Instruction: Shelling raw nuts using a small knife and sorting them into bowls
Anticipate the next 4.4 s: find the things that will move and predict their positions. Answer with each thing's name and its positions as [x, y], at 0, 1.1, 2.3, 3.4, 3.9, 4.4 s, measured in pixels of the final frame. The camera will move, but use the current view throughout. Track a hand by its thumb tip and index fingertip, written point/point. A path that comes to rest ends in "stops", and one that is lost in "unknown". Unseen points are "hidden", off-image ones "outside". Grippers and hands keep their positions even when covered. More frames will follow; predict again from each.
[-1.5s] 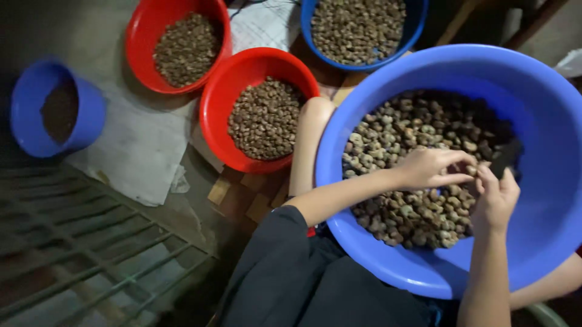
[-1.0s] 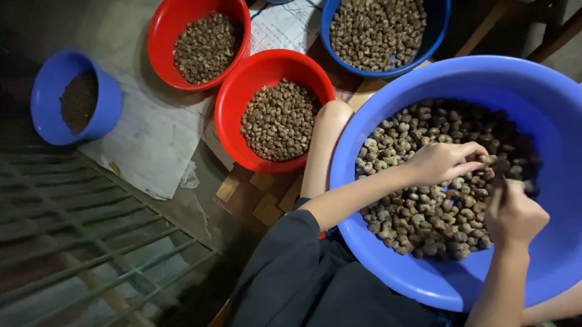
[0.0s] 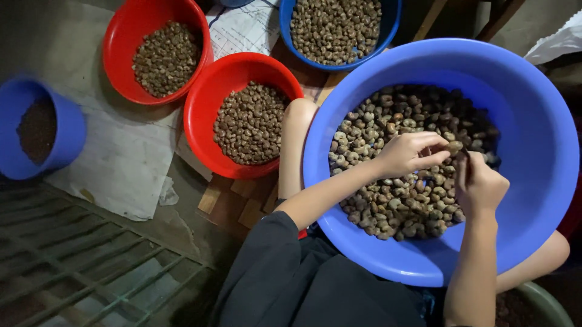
small dark knife: [464, 156] [453, 156] [535, 166] [452, 156] [453, 158] [456, 157]
left hand: [444, 157]/[445, 148] [443, 151]/[442, 159] [427, 182]/[438, 174] [439, 149]/[447, 151] [437, 147]/[442, 156] [437, 153]/[446, 155]
right hand: [466, 155]/[467, 155] [452, 157]/[441, 157] [509, 158]/[517, 158] [451, 162]/[451, 163] [457, 157]/[456, 166] [457, 163]/[455, 170]

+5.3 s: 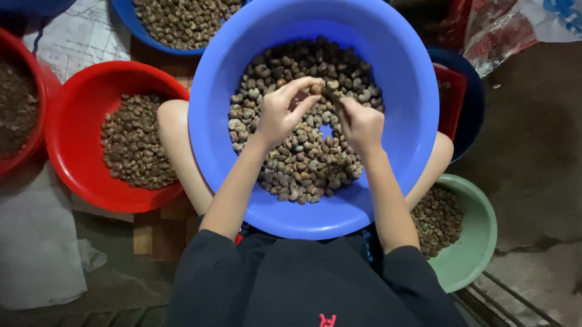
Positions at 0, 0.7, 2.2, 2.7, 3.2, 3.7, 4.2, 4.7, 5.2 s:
small dark knife: [335, 98] [337, 96] [367, 90] [354, 80] [347, 87] [349, 84] [342, 93] [334, 97] [347, 84]
raw cashew nut: [317, 87] [326, 101] hidden hidden hidden hidden hidden hidden hidden
raw cashew nut: hidden hidden hidden [338, 95] [334, 95] [333, 90] [328, 83] [323, 85] [330, 96]
left hand: [318, 96]/[320, 82] [326, 109]/[328, 102] [341, 145]/[339, 139] [332, 112]/[333, 95] [336, 114]/[335, 88] [336, 104]/[340, 93] [325, 94]/[332, 90] [318, 91]/[327, 89] [329, 105]/[329, 91]
right hand: [338, 106]/[339, 103] [342, 104]/[348, 110] [361, 101]/[375, 92] [345, 88]/[347, 103] [333, 100]/[339, 106] [341, 93]/[340, 99] [344, 98]/[349, 103] [340, 103]/[345, 107] [337, 95]/[338, 104]

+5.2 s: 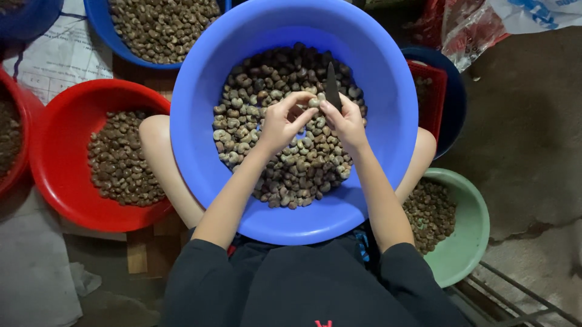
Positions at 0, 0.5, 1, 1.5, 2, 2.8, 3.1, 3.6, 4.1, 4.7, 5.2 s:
small dark knife: [332, 91] [323, 101] [327, 93] [329, 100] [491, 100] [332, 88] [322, 104] [330, 106] [332, 102] [325, 97] [330, 100]
raw cashew nut: [316, 103] [304, 92] [313, 104] [312, 107] hidden hidden hidden hidden hidden hidden hidden
raw cashew nut: hidden hidden hidden hidden hidden [314, 97] [312, 93] [310, 95] [316, 113] [306, 95] [313, 111]
left hand: [316, 111]/[315, 98] [306, 100]/[305, 88] [316, 114]/[315, 100] [311, 115]/[312, 104] [294, 124]/[292, 116] [312, 105]/[312, 92] [309, 102]/[311, 97] [308, 105]/[309, 97] [315, 120]/[316, 106] [303, 105]/[301, 92] [313, 120]/[314, 105]
right hand: [323, 102]/[324, 110] [326, 109]/[332, 112] [326, 104]/[320, 107] [329, 105]/[335, 110] [457, 89]/[483, 90] [320, 104]/[321, 100] [324, 105]/[325, 107] [330, 108]/[334, 110] [315, 111]/[322, 116] [330, 108]/[333, 110] [320, 113]/[319, 122]

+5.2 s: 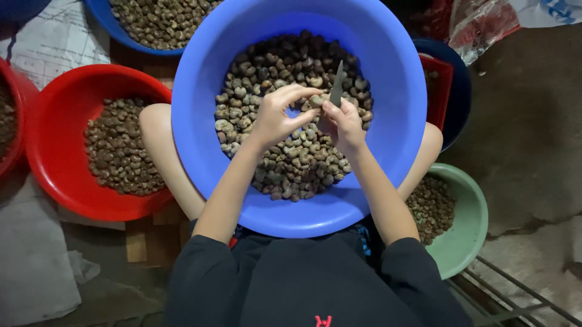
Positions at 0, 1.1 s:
small dark knife: [336, 88] [323, 99]
left hand: [318, 109]/[320, 94] [314, 103]/[302, 102]
right hand: [325, 102]/[323, 111] [328, 101]/[335, 106]

